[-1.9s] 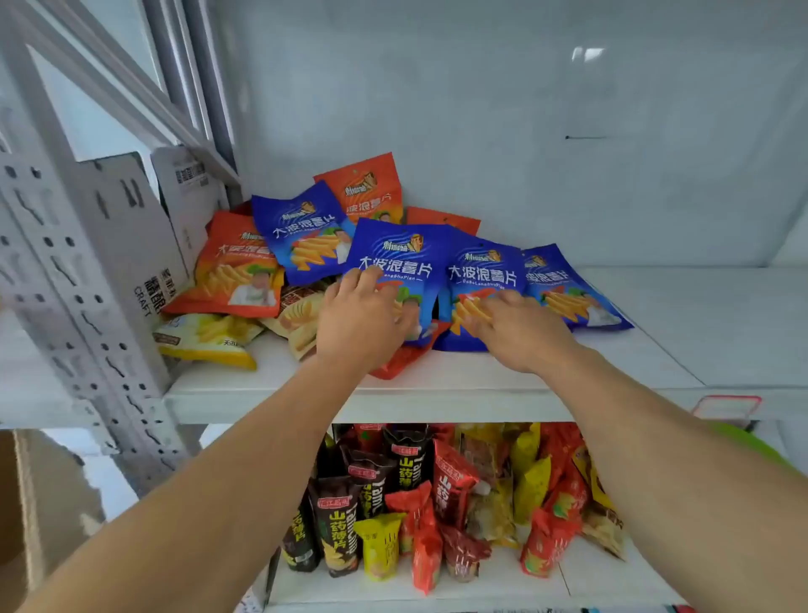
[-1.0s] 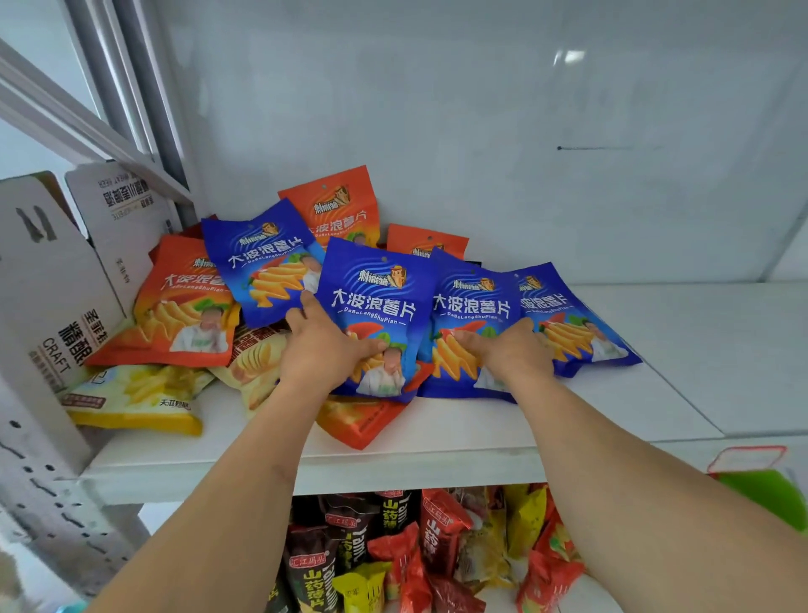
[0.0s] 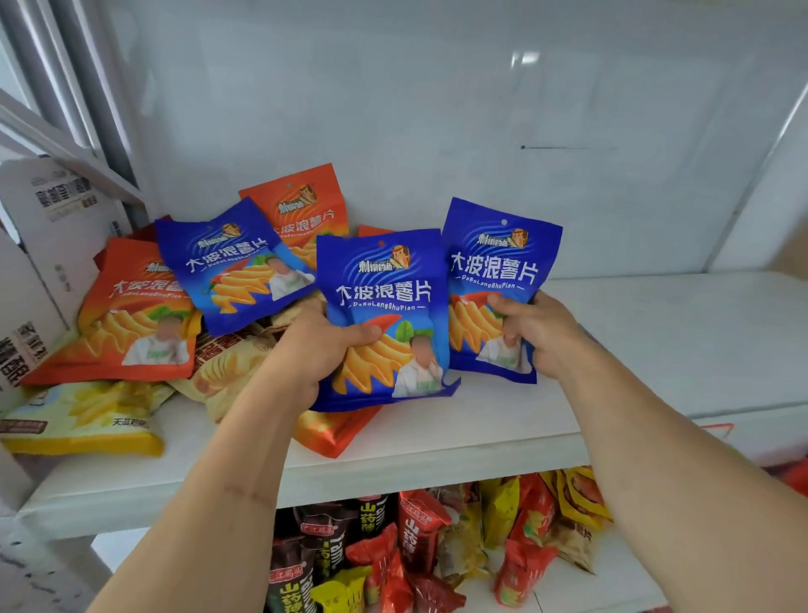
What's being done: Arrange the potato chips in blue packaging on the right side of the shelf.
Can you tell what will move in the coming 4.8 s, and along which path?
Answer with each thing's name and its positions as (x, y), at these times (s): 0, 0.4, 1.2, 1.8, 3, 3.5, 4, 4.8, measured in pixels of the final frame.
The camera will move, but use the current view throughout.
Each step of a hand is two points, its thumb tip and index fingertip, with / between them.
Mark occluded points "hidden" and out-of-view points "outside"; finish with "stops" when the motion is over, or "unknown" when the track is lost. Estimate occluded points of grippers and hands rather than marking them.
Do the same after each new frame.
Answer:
blue chip bag: (384, 319) (547, 319) outside outside (802, 276) (795, 274) (793, 267) (793, 267)
blue chip bag: (495, 291) (634, 278) outside outside (746, 230) stops
left hand: (384, 330)/(368, 315) (539, 330)/(526, 316) outside/(790, 306) outside/(787, 281) (791, 275)/(760, 278) (782, 266)/(752, 272) (719, 310)/(725, 310) (573, 316)/(555, 313)
right hand: (481, 305)/(493, 306) (635, 287)/(634, 294) outside outside (798, 254)/(788, 266) (782, 254)/(784, 259) (753, 295)/(750, 296) (584, 300)/(576, 293)

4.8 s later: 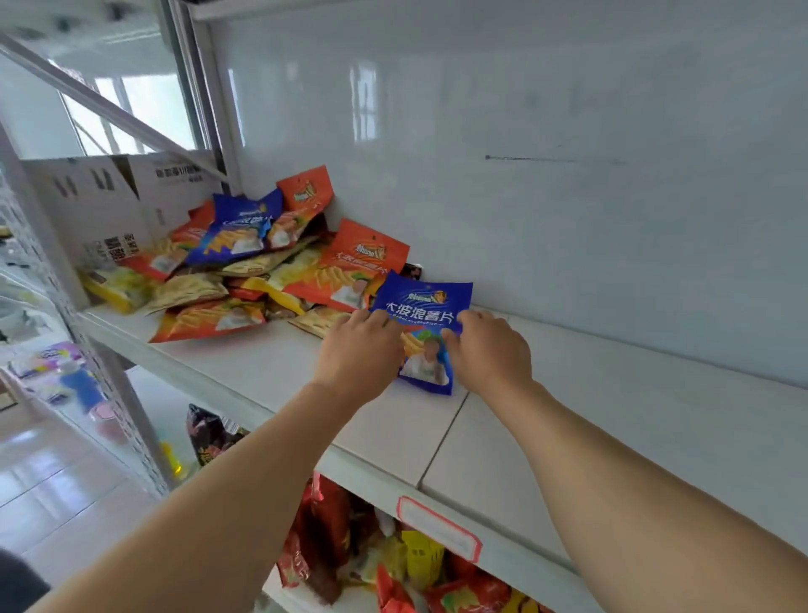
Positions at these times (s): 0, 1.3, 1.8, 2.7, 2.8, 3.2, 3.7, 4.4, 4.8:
blue chip bag: (420, 329) (288, 261) (287, 264) (463, 405) (538, 462) outside outside outside outside
blue chip bag: (237, 226) (199, 214) (212, 223) (405, 288) (462, 310) (768, 421) outside outside outside
left hand: (398, 334)/(395, 327) (237, 227)/(206, 231) (247, 232)/(233, 242) (431, 296)/(429, 290) (489, 320)/(482, 311) (773, 415)/(758, 411) outside outside outside
right hand: (444, 328)/(461, 322) (307, 267)/(309, 279) (308, 274)/(309, 286) (506, 414)/(504, 432) (586, 472)/(584, 497) outside outside outside outside

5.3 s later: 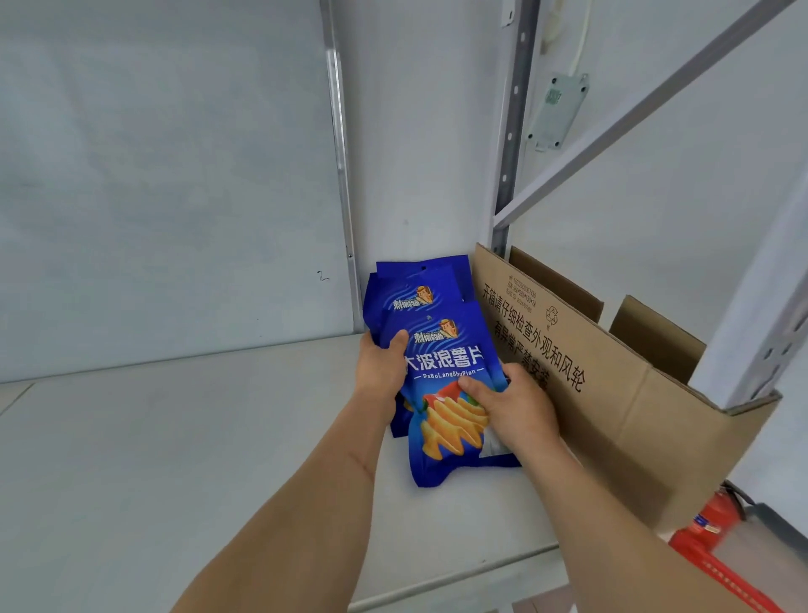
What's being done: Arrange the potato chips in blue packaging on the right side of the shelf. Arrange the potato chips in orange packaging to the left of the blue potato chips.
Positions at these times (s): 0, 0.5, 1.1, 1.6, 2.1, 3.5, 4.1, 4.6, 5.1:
blue chip bag: (454, 389) (441, 380) (450, 378) stops
orange chip bag: outside outside outside outside outside outside outside outside (46, 416)
orange chip bag: outside outside outside outside outside outside outside outside (173, 408)
left hand: (405, 329)/(390, 335) (351, 340)/(325, 331) outside outside outside outside outside outside (24, 422)/(45, 412)
right hand: (456, 373)/(485, 377) (426, 372)/(444, 343) (79, 472)/(79, 470) outside outside outside outside outside (192, 402)/(223, 405)

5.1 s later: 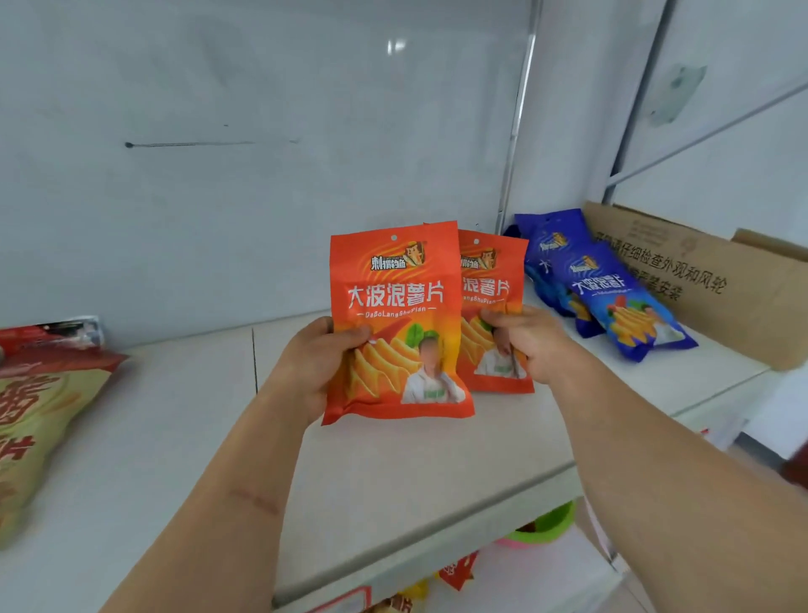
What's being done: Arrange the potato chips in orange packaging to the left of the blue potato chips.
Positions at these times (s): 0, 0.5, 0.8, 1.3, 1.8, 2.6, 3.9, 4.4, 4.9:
orange chip bag: (398, 322) (447, 299) (458, 301) (489, 297) (494, 298) (498, 291) stops
orange chip bag: (490, 311) (492, 281) (482, 281) (503, 287) (457, 251) stops
left hand: (373, 330)/(370, 326) (427, 304)/(424, 302) (441, 309)/(433, 306) (471, 304)/(464, 304) (474, 299)/(465, 301) (409, 344)/(412, 346) outside outside outside
right hand: (473, 314)/(479, 320) (485, 283)/(487, 287) (480, 280)/(480, 281) (517, 241)/(497, 271) (504, 280)/(503, 281) (466, 313)/(457, 314) outside outside outside

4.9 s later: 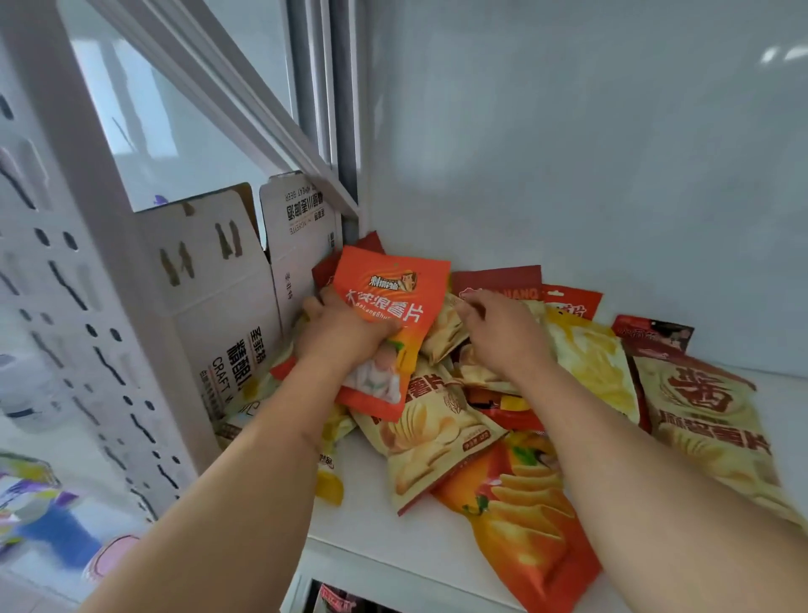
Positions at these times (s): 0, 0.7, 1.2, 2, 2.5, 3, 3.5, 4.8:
orange chip bag: (379, 326) (424, 318) (425, 319) (488, 354) (794, 501) outside outside outside
brown and beige chip bag: (490, 326) (506, 328) (512, 331) (608, 317) outside outside outside outside
left hand: (399, 320)/(324, 294) (427, 306)/(415, 307) (433, 312)/(409, 308) (487, 345)/(483, 335) (759, 463)/(743, 442) outside outside outside
right hand: (459, 297)/(464, 296) (514, 289)/(521, 295) (539, 295)/(547, 320) (599, 327)/(601, 326) outside outside outside outside

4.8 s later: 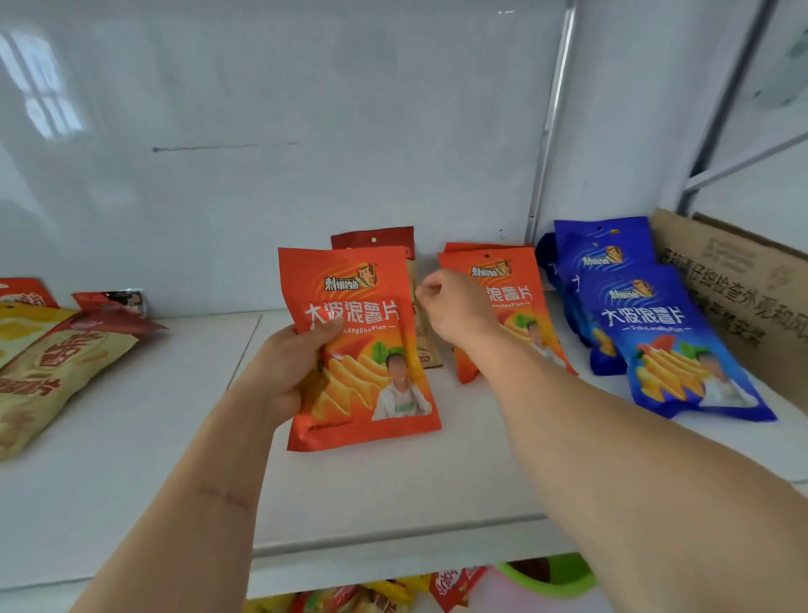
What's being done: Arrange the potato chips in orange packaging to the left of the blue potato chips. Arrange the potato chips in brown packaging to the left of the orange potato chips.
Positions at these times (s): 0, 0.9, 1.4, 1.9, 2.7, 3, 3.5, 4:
orange chip bag: (357, 346) (516, 355) (523, 350) stops
brown and beige chip bag: (57, 373) (57, 373) (57, 373) (57, 373) (57, 373) (60, 384) (86, 391) (131, 399)
yellow fries snack bag: (23, 329) (23, 329) (23, 329) (23, 329) (23, 329) (23, 329) (25, 354) (67, 313)
left hand: (350, 320)/(351, 322) (500, 326)/(479, 337) (465, 340)/(438, 334) (219, 431)/(218, 430) outside outside outside outside
right hand: (425, 286)/(422, 296) (573, 366)/(581, 375) (558, 367)/(574, 347) (321, 419)/(317, 408) outside/(55, 355) (15, 365)/(116, 342) (29, 381)/(120, 355) (68, 393)/(132, 365)

